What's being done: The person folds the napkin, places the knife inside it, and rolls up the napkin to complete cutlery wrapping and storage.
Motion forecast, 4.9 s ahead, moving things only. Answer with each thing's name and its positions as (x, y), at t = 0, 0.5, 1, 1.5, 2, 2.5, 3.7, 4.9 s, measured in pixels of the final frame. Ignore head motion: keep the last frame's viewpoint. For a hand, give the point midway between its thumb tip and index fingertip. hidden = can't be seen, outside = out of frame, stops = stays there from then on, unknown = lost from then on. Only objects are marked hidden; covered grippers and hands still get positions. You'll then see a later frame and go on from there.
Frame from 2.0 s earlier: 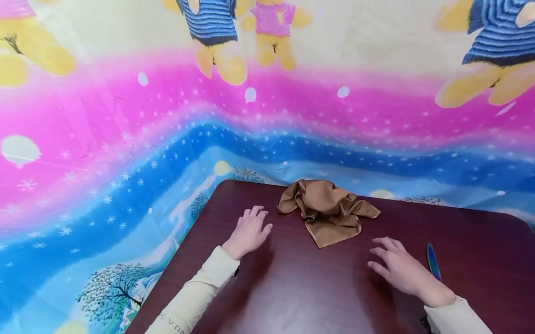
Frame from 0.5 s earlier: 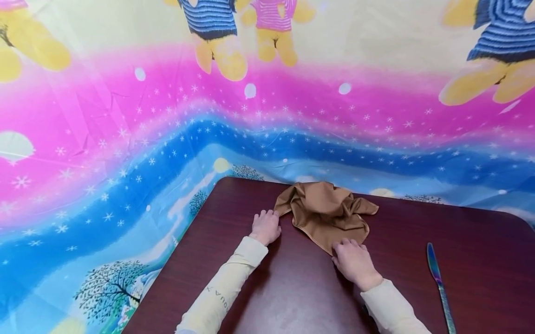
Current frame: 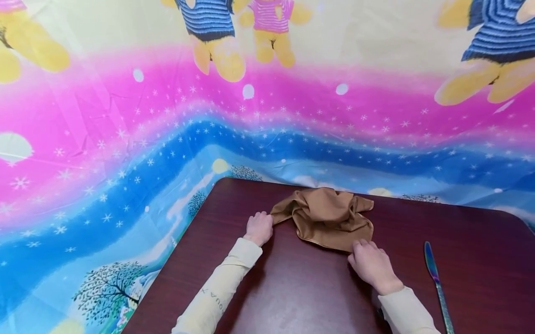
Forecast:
brown satin napkin: (326, 216) (328, 223) (326, 239) (325, 242) (324, 247) (325, 257) stops
left hand: (272, 226) (256, 216) (255, 220) (272, 224) (265, 227) (255, 228) (274, 196) (270, 234)
right hand: (359, 258) (400, 248) (406, 256) (376, 240) (380, 251) unknown

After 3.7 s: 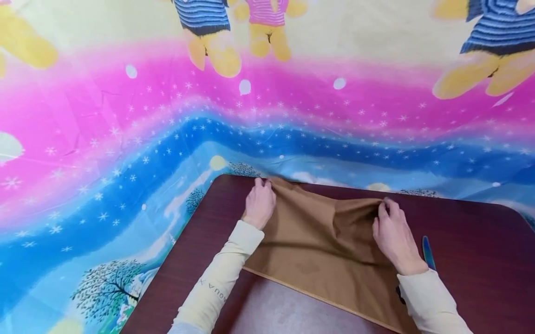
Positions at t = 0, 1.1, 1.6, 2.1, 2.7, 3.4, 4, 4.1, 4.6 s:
left hand: (272, 193) (268, 230) (269, 231) (270, 230) (273, 234) (272, 254) (267, 267) (264, 275) (255, 292)
right hand: (378, 217) (380, 264) (377, 257) (378, 259) (379, 253) (375, 261) (381, 274) (383, 284) (386, 316)

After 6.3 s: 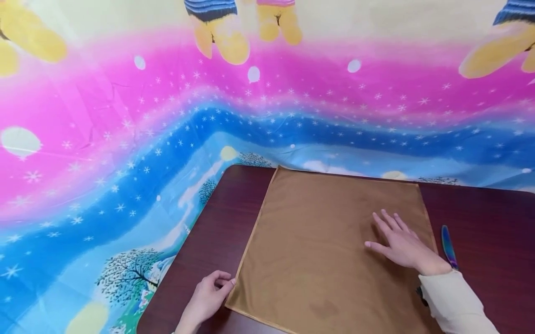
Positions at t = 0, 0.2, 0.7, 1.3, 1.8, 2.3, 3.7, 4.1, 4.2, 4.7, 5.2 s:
left hand: (237, 282) (237, 288) (240, 294) (240, 301) (238, 291) (247, 291) (242, 289) (247, 278) (248, 275) (257, 266) (267, 264)

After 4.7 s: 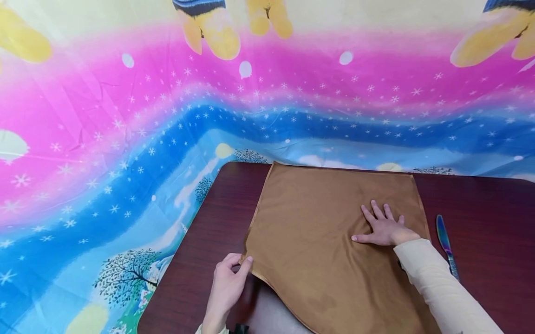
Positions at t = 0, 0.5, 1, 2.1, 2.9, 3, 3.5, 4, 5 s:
brown satin napkin: (338, 238) (339, 237) (340, 237) (343, 237) (346, 237) (346, 236) (348, 236) (349, 236) (355, 237)
left hand: (255, 262) (263, 260) (270, 251) (286, 238) (300, 226) (302, 225) (312, 219) (320, 213) (328, 211)

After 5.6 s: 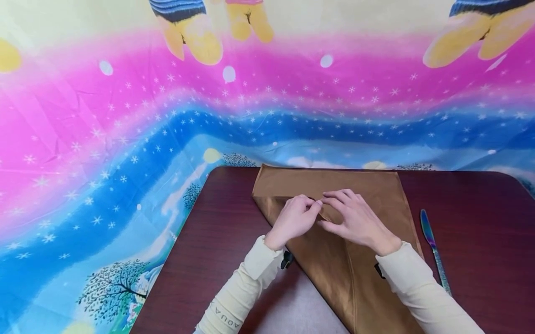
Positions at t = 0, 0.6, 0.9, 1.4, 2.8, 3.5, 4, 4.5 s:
brown satin napkin: (343, 236) (343, 236) (343, 235) (345, 233) (355, 223) (360, 220) (362, 219) (365, 216)
left hand: (321, 212) (320, 211) (323, 215) (315, 254) (320, 245) (327, 240) (330, 237) (333, 233)
right hand: (324, 213) (324, 206) (324, 204) (329, 198) (352, 180) (367, 171) (376, 166) (384, 161)

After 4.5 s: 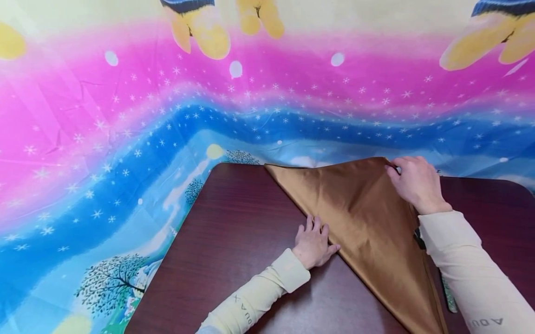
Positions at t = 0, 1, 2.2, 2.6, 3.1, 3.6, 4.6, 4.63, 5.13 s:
right hand: (393, 165) (398, 170) (402, 176) (396, 188) (395, 191) (390, 201) (384, 200) stops

